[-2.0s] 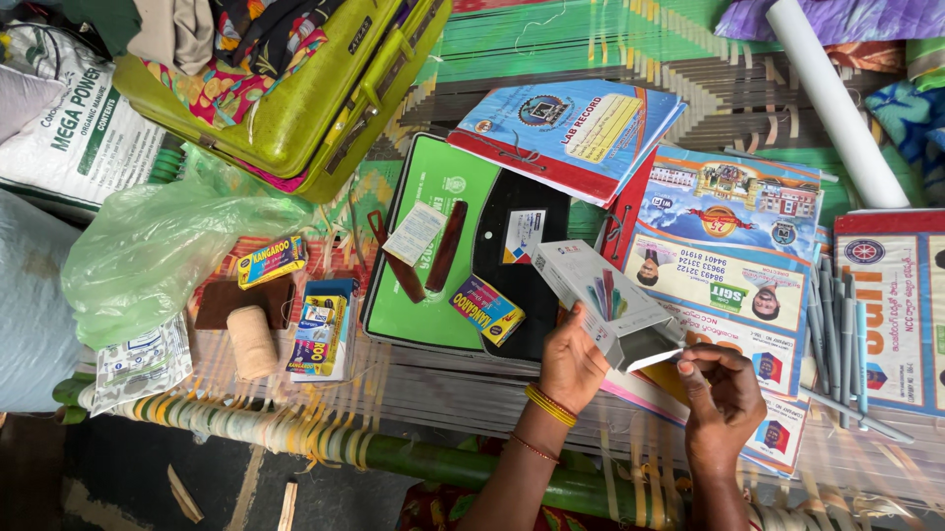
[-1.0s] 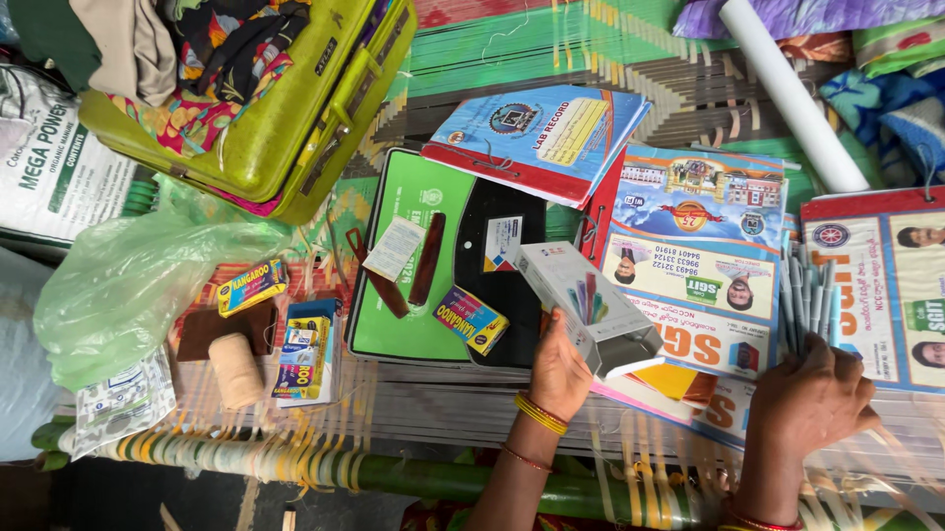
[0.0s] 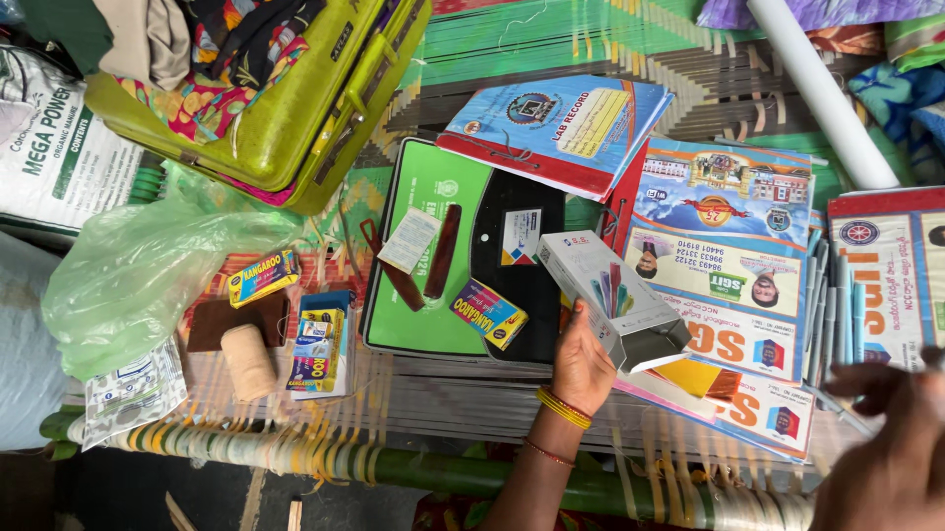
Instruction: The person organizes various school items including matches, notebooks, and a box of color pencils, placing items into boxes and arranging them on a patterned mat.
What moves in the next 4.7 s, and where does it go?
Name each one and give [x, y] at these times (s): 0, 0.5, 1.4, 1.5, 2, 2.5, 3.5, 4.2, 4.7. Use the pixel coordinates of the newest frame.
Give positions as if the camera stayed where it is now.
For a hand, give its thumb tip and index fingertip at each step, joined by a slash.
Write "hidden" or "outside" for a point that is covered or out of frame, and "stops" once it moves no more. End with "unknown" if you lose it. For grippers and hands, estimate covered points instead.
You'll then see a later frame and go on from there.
white cardboard pen box: [611, 298] [606, 298] [598, 301] [598, 302] [591, 299] [596, 297] stops
grey pen: hidden [720, 359] [750, 354] [747, 346] [736, 336] [803, 355] [670, 354] hidden hidden
right hand: [834, 378]/[844, 374] [709, 362]/[714, 344] [707, 345]/[704, 332] [713, 343]/[716, 331] [728, 333]/[738, 321] [797, 353]/[819, 352] [674, 365]/[684, 356] [651, 365]/[647, 366] [668, 370]/[652, 358]

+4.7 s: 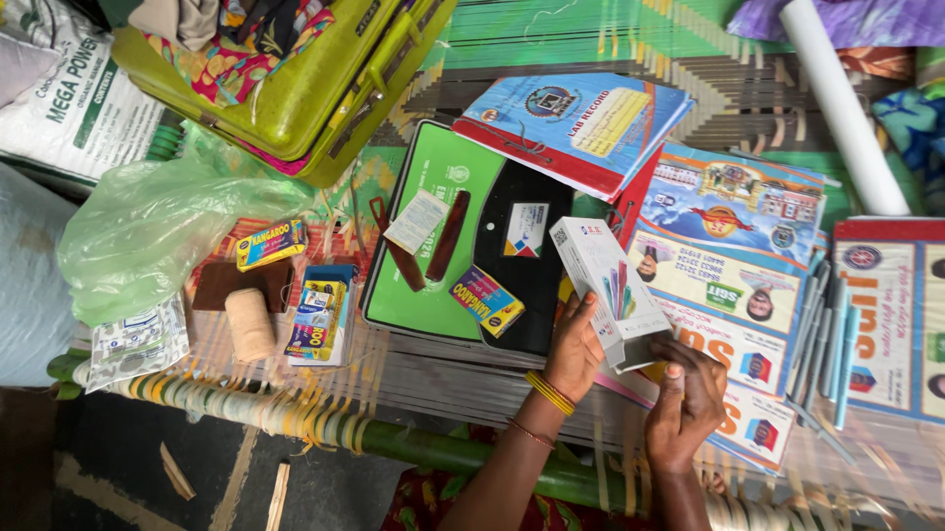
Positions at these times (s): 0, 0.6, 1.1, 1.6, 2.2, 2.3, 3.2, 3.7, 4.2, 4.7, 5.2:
white cardboard pen box: [610, 291] [622, 309] [677, 334] [703, 370] [738, 354] [742, 362] [751, 367] [757, 360] [728, 339] [694, 320] [692, 312]
grey pen: [820, 431] hidden hidden [800, 404] [877, 485] [911, 520] [830, 498] hidden hidden hidden hidden
left hand: [588, 298]/[603, 277] [594, 314]/[620, 294] [644, 344]/[667, 313] [723, 432]/[699, 355] [727, 413]/[712, 348] [729, 414]/[720, 359] [748, 448]/[724, 361] [752, 440]/[723, 347] [730, 412]/[695, 323] [713, 396]/[666, 310] [704, 388]/[660, 305]
right hand: [673, 361]/[658, 349] [774, 389]/[790, 378] [767, 412]/[786, 396] [803, 414]/[809, 410] outside/[909, 501] outside outside/[860, 517] [804, 442]/[811, 442] [849, 401]/[855, 396] [780, 397]/[801, 388] [786, 385]/[796, 397]

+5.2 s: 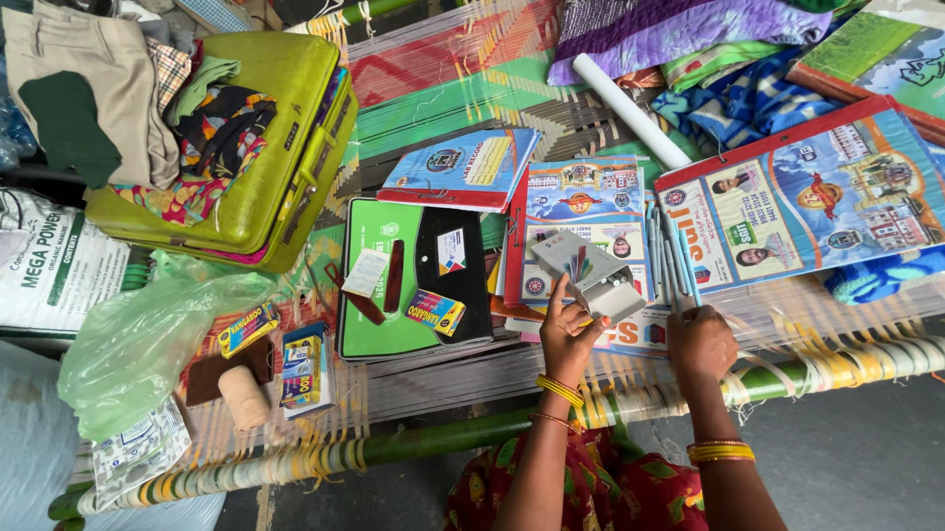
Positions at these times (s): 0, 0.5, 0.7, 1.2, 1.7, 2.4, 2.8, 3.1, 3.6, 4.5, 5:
white cardboard pen box: [585, 270] [584, 267] [585, 266] [582, 271] [578, 266] [610, 269] [609, 269] [607, 267] stops
grey pen: [675, 288] [718, 319] [701, 322] [700, 313] [710, 313] [648, 299] hidden hidden hidden hidden hidden
left hand: [609, 320]/[565, 274] [611, 317]/[565, 272] [612, 317]/[569, 272] [611, 320]/[565, 275] [605, 315]/[561, 268] [631, 329]/[594, 273] [626, 327]/[592, 272] [624, 328]/[591, 274] [626, 326]/[591, 273] [619, 327]/[588, 272] [618, 326]/[584, 272]
right hand: [677, 310]/[689, 318] [749, 322]/[752, 316] [723, 310]/[727, 304] [701, 327]/[703, 320] [735, 325]/[745, 321] [650, 318]/[654, 302] [644, 318]/[655, 302] [640, 316]/[650, 296] [623, 318]/[650, 289] [697, 323]/[703, 309] [663, 328]/[666, 301]

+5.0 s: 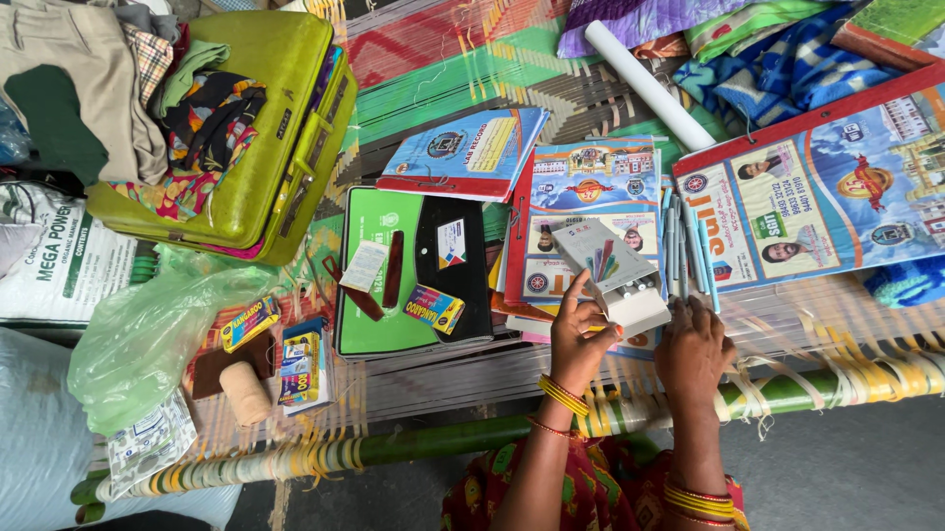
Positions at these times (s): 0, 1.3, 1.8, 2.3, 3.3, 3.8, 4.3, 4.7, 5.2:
grey-blue pen: [684, 273] [669, 279] [681, 325] [665, 311] hidden hidden hidden hidden hidden
right hand: [672, 330]/[677, 302] [679, 318]/[690, 308] [723, 331]/[725, 327] [705, 335]/[704, 314] [633, 318]/[646, 310] [655, 306]/[659, 309] [650, 327]/[669, 295] [651, 326]/[670, 296] [653, 331]/[676, 293]

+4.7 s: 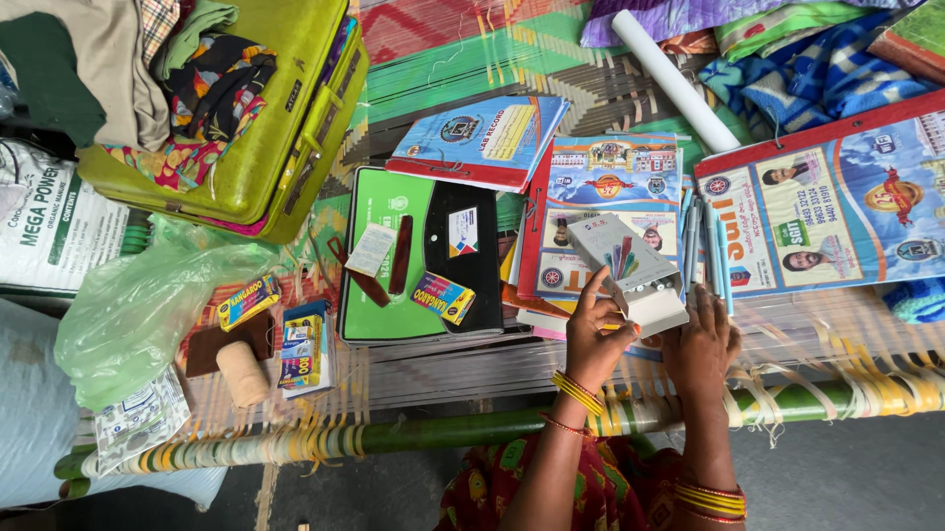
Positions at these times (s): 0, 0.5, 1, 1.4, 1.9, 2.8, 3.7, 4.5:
grey pen: hidden [692, 256] [692, 271] [695, 276] [700, 283] [780, 316] [720, 316] [674, 314]
right hand: [666, 325]/[687, 295] [668, 330]/[694, 292] [694, 317]/[699, 311] [695, 321]/[698, 315] [707, 325]/[722, 307] [754, 310]/[744, 301] [731, 309]/[751, 315] [668, 314]/[674, 304]

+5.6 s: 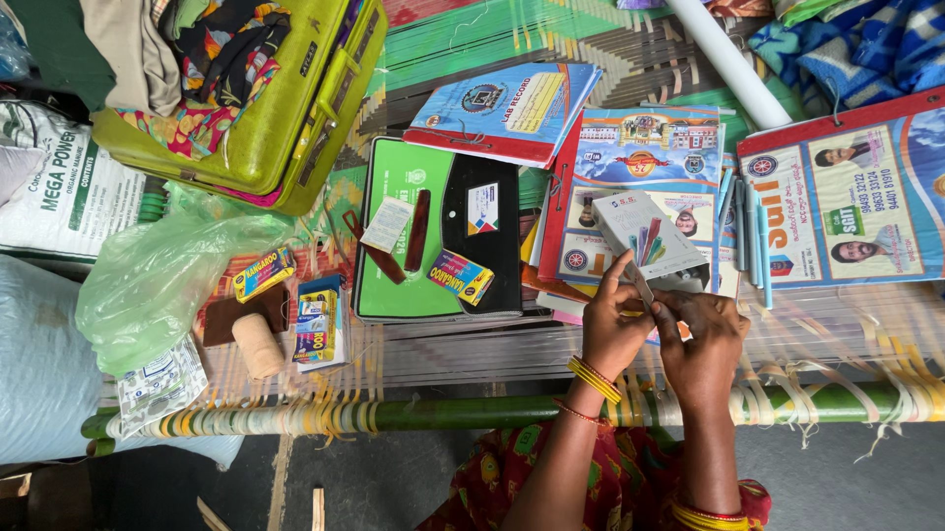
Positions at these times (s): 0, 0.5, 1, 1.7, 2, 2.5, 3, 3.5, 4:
grey pen: hidden hidden hidden hidden [741, 241] [753, 265] [771, 301] [770, 275] [759, 300]
light blue pen: [765, 257] [765, 257] [754, 255] [752, 258] [752, 258] [764, 257] [741, 271] stops
right hand: [656, 305]/[661, 298] [737, 298]/[726, 286] [722, 308]/[731, 283] [714, 311]/[730, 272] [716, 309]/[739, 274] [745, 290]/[755, 303] [825, 299]/[831, 304] [767, 283]/[765, 291] [744, 294]/[760, 300]

